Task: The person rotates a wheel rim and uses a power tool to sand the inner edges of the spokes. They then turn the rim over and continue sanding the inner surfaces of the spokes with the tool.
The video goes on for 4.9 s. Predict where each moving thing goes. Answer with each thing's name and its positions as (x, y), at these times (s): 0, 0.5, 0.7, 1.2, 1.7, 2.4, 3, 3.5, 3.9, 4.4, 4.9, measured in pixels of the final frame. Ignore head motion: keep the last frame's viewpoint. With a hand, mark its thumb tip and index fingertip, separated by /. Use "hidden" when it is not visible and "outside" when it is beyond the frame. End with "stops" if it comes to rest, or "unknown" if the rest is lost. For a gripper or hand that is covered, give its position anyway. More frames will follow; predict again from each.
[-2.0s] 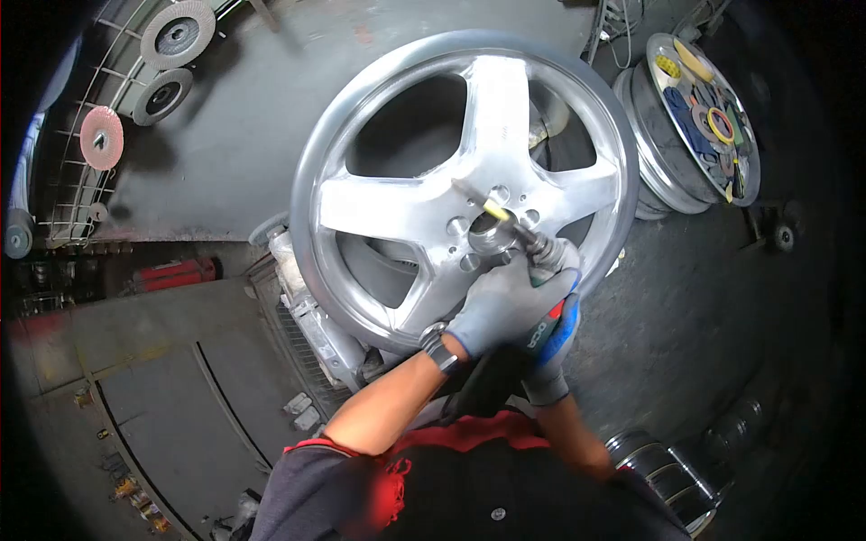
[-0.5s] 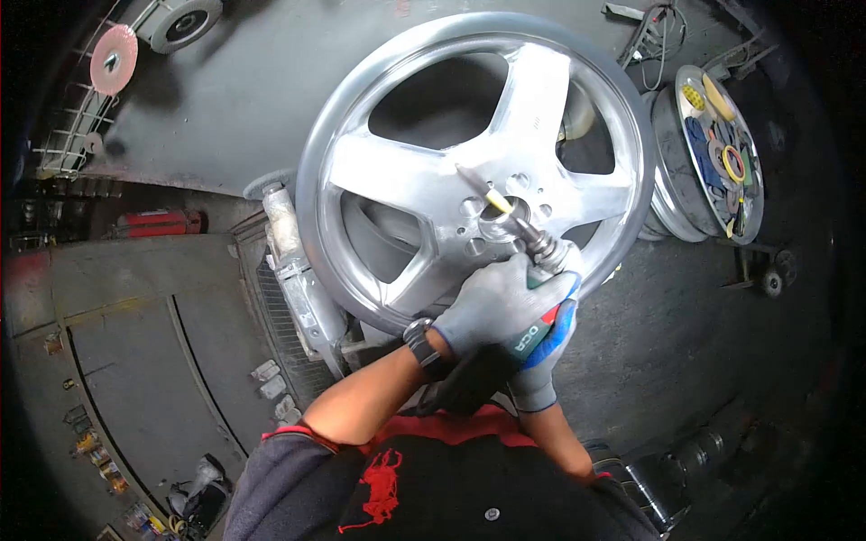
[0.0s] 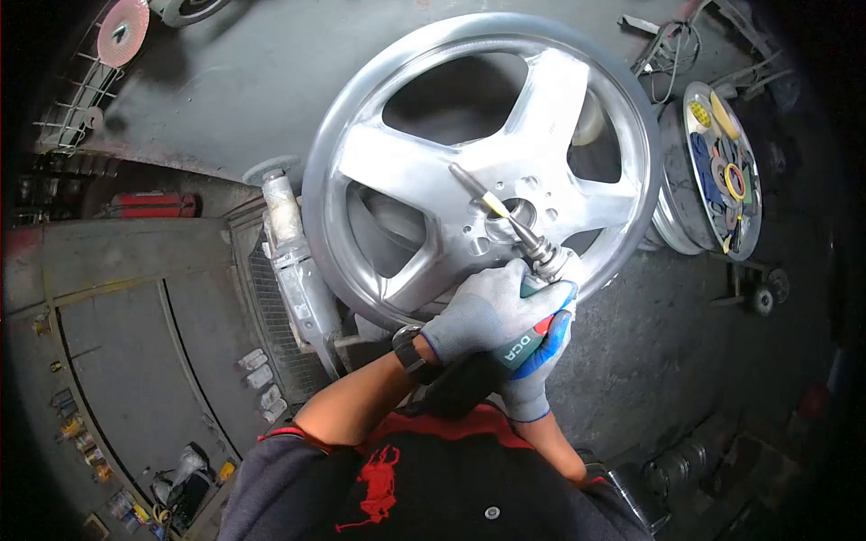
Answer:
green angle grinder with sanding bit: (539, 314) (552, 317) (541, 317) (549, 319) (566, 313) (564, 312) (566, 308) (554, 316) (543, 323) (553, 318) (562, 312)
left hand: (560, 291)/(530, 283) (579, 290)/(566, 287) (558, 289)/(544, 289) (568, 294)/(565, 287) (589, 289)/(571, 280) (591, 281)/(588, 280) (591, 279)/(597, 277) (575, 279)/(576, 277) (561, 299)/(568, 288) (574, 287)/(555, 291) (583, 284)/(587, 279)
right hand: (566, 310)/(542, 277) (575, 316)/(564, 284) (564, 317)/(543, 285) (566, 323)/(561, 296) (598, 313)/(584, 271) (579, 315)/(586, 284) (577, 314)/(607, 283) (576, 320)/(576, 289) (547, 331)/(580, 292) (564, 318)/(561, 289) (570, 318)/(607, 287)

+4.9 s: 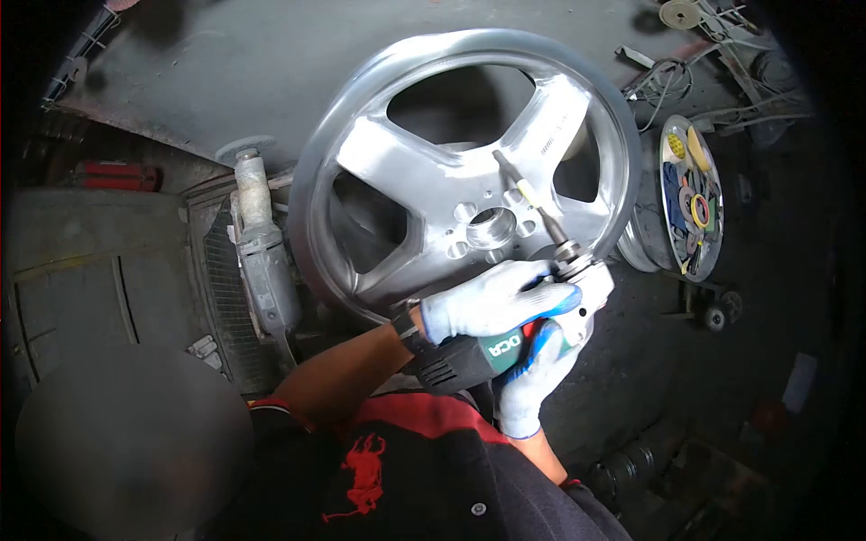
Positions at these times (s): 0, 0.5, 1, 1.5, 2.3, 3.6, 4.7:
green angle grinder with sanding bit: (541, 319) (548, 318) (539, 321) (525, 325) (551, 314) (545, 314) (521, 313)
left hand: (566, 296)/(566, 290) (580, 291)/(570, 289) (562, 286)/(563, 281) (545, 299)/(561, 282) (566, 282)/(577, 273) (551, 284)/(570, 270) (527, 284)/(544, 273)
right hand: (550, 325)/(581, 298) (556, 322)/(567, 295) (548, 322)/(567, 288) (517, 337)/(567, 291) (538, 315)/(595, 291) (517, 322)/(586, 290) (487, 328)/(568, 286)

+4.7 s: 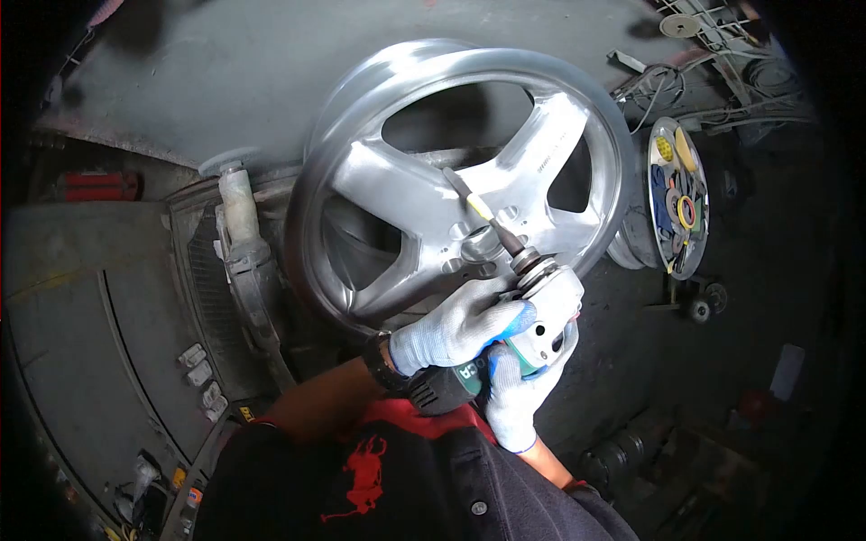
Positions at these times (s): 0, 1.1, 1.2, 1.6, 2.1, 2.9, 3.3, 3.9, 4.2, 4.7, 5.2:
green angle grinder with sanding bit: (520, 335) (540, 322) (530, 324) (547, 314) (525, 329) (529, 336) (513, 342) (544, 329) (553, 323) (539, 324) (549, 315)
left hand: (527, 313)/(542, 297) (529, 281)/(550, 270) (514, 290)/(533, 263) (527, 305)/(552, 272) (529, 302)/(543, 284) (544, 306)/(556, 295) (527, 311)/(540, 296) (543, 319)/(563, 292) (558, 305)/(570, 287) (529, 319)/(556, 287) (542, 301)/(571, 271)
right hand: (487, 350)/(563, 304) (508, 325)/(591, 289) (497, 332)/(580, 287) (511, 322)/(592, 285) (496, 341)/(568, 295) (497, 343)/(569, 305) (479, 351)/(555, 309) (524, 330)/(590, 300) (529, 325)/(597, 298) (519, 323)/(586, 295) (527, 313)/(600, 286)

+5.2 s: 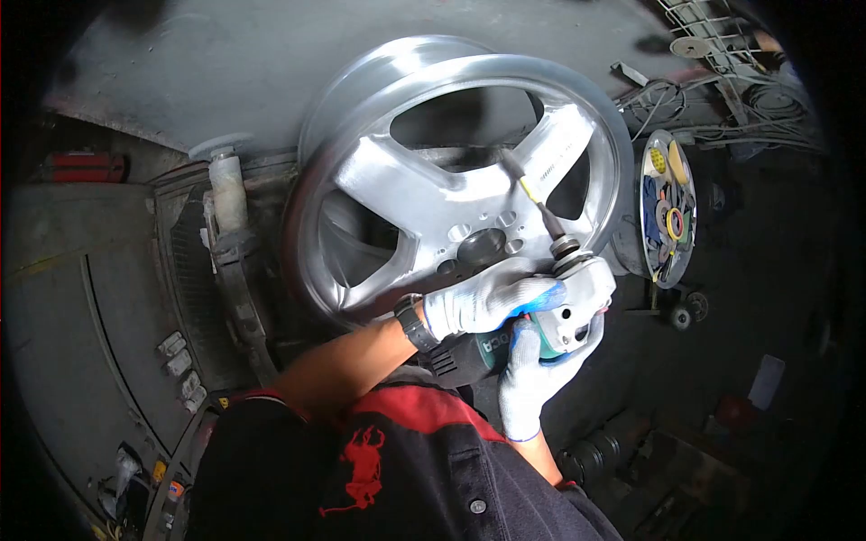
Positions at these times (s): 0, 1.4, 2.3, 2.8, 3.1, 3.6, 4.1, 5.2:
green angle grinder with sanding bit: (548, 322) (537, 325) (548, 318) (570, 310) (598, 286) (544, 330) (624, 269) (579, 297)
left hand: (544, 309)/(573, 281) (542, 303)/(556, 287) (554, 285)/(568, 275) (588, 276)/(593, 282) (622, 251)/(629, 260) (572, 300)/(563, 281) (654, 242)/(617, 237) (601, 270)/(559, 264)
right hand: (527, 319)/(596, 296) (515, 325)/(581, 298) (526, 319)/(591, 290) (557, 316)/(612, 284) (587, 292)/(640, 269) (563, 331)/(561, 293) (649, 271)/(638, 231) (605, 283)/(589, 250)

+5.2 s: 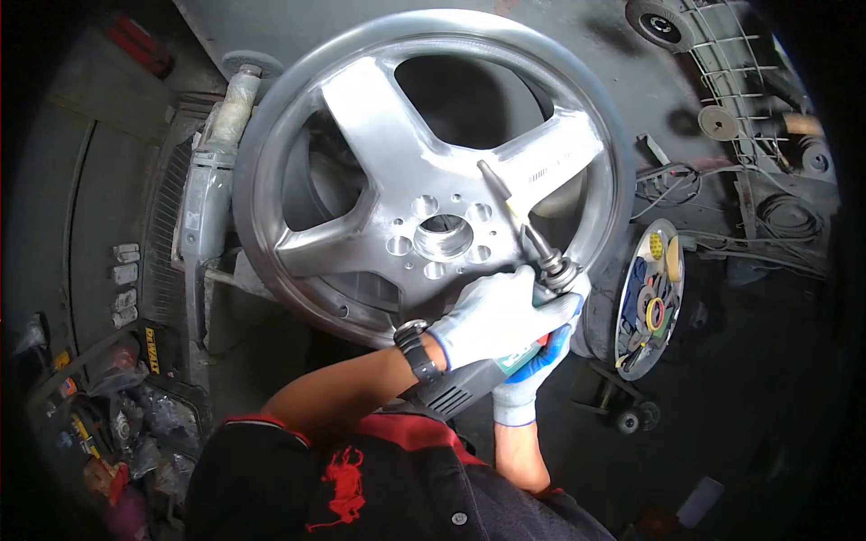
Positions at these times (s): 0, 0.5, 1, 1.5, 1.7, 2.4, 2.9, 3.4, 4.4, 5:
green angle grinder with sanding bit: (536, 331) (495, 336) (475, 348) (469, 347) (439, 346) (432, 341) (403, 325) (385, 327) (425, 332) (386, 320)
left hand: (570, 302)/(524, 291) (524, 310)/(480, 297) (510, 325)/(492, 314) (501, 329)/(511, 328) (465, 323)/(478, 326) (484, 324)/(460, 308) (433, 330)/(417, 283) (425, 321)/(389, 283) (473, 325)/(432, 294) (428, 328)/(394, 284)
right hand: (570, 323)/(561, 285) (522, 328)/(515, 290) (494, 357)/(502, 322) (460, 354)/(513, 340) (402, 352)/(485, 325) (443, 350)/(431, 314) (400, 334)/(430, 302) (367, 316)/(409, 300) (455, 342)/(453, 306) (369, 316)/(417, 301)

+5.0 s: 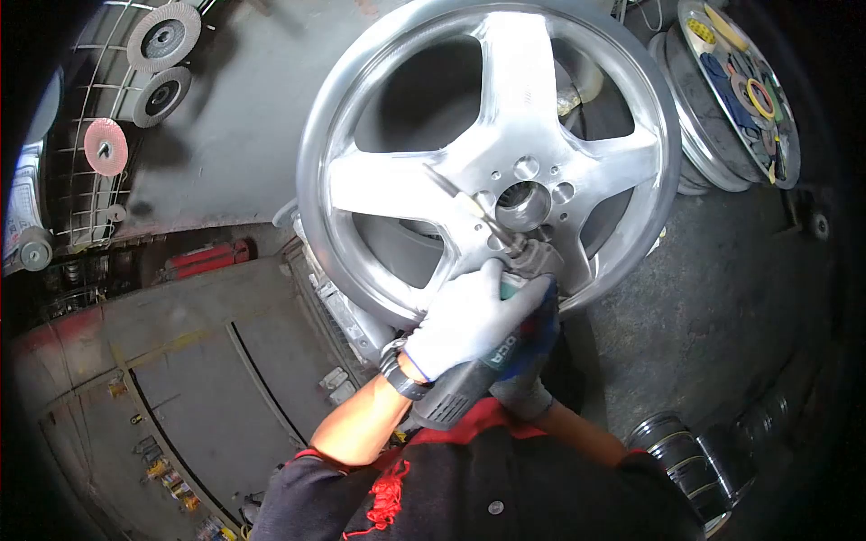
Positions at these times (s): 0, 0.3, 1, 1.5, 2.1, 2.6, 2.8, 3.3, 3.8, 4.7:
green angle grinder with sanding bit: (514, 314) (521, 319) (529, 315) (504, 319) (489, 317) (466, 312) (455, 312) (462, 310) (485, 314) (482, 316)
left hand: (547, 300)/(506, 279) (550, 295)/(509, 280) (559, 284)/(516, 278) (534, 283)/(497, 270) (513, 274)/(482, 273) (483, 273)/(457, 276) (473, 283)/(452, 276) (471, 268)/(452, 273) (496, 274)/(469, 276) (501, 278)/(474, 275)
right hand: (500, 320)/(529, 281) (526, 311)/(527, 275) (501, 317)/(548, 272) (479, 336)/(520, 282) (482, 323)/(507, 266) (468, 322)/(483, 275) (473, 304)/(466, 269) (490, 303)/(460, 283) (516, 302)/(479, 285) (490, 308)/(484, 276)

